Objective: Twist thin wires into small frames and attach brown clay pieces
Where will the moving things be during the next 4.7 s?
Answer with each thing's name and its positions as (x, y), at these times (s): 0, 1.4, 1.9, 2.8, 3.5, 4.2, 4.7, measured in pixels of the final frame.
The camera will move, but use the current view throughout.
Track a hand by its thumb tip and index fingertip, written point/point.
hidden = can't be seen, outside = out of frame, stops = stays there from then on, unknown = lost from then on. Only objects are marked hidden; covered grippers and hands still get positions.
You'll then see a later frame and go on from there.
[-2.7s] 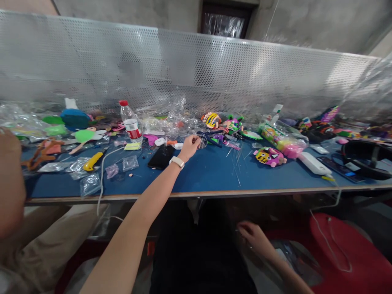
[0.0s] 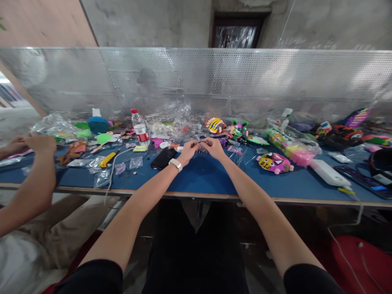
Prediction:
left hand: (203, 143)/(199, 147) (202, 143)/(198, 150) (201, 144)/(197, 150) (204, 153)/(200, 151) (204, 151)/(198, 151) (205, 153)/(200, 152) (207, 156)/(201, 152)

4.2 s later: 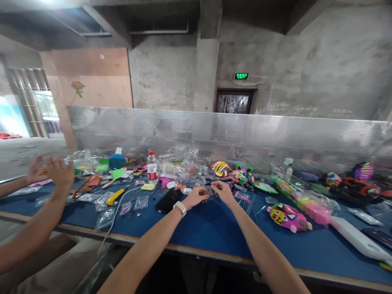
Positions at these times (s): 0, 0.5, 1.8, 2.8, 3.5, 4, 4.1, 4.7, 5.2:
left hand: (214, 197)/(208, 195) (216, 201)/(210, 196) (210, 189)/(209, 192) stops
right hand: (210, 185)/(211, 185) (212, 184)/(214, 185) (211, 189)/(212, 190) (211, 190)/(212, 192) (210, 188)/(213, 192) (215, 195)/(215, 193) stops

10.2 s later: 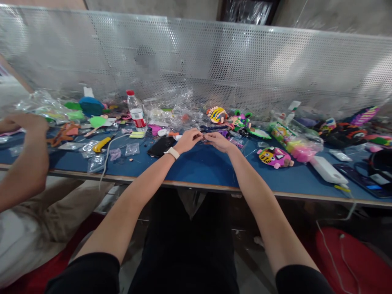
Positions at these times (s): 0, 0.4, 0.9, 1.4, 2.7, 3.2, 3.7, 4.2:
right hand: (203, 138)/(202, 139) (203, 134)/(203, 137) (205, 129)/(208, 133) (201, 132)/(205, 135) (200, 130)/(203, 136) (202, 132)/(206, 136) (203, 136)/(205, 139) (201, 136)/(203, 139)

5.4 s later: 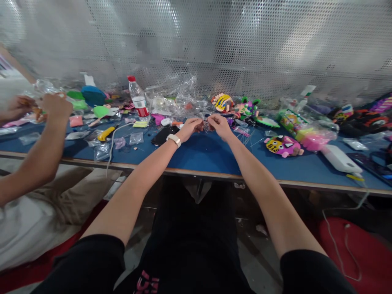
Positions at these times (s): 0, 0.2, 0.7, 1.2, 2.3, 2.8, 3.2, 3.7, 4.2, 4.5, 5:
left hand: (203, 120)/(202, 126) (205, 124)/(203, 127) (205, 124)/(204, 124) (200, 123)/(204, 126) (201, 124)/(202, 127) (201, 125)/(205, 127) (196, 118)/(198, 120) (208, 123)/(205, 127) (209, 128)/(206, 130) stops
right hand: (205, 118)/(208, 122) (205, 119)/(207, 122) (203, 122)/(206, 123) (202, 125)/(206, 126) (203, 127)/(204, 130) (203, 128)/(203, 130) (203, 124)/(206, 127) (212, 123)/(220, 126) (209, 125)/(215, 129) (209, 125)/(214, 130) (206, 122)/(212, 127)

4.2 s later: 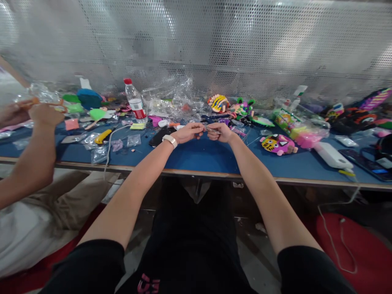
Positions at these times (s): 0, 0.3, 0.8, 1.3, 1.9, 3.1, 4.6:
bundle of thin silver wire: (206, 128) (205, 129) (206, 126) (203, 124) (200, 123) (202, 126) (199, 124)
left hand: (206, 128)/(203, 131) (206, 127)/(203, 130) (206, 126)/(201, 127) (204, 119)/(199, 123) (200, 121)/(198, 124) (199, 125)/(201, 127) (201, 120)/(197, 122)
right hand: (206, 126)/(212, 129) (205, 126)/(211, 130) (203, 122)/(209, 127) (200, 117)/(201, 128) (197, 122)/(196, 117) (199, 125)/(201, 126) (197, 123)/(199, 122)

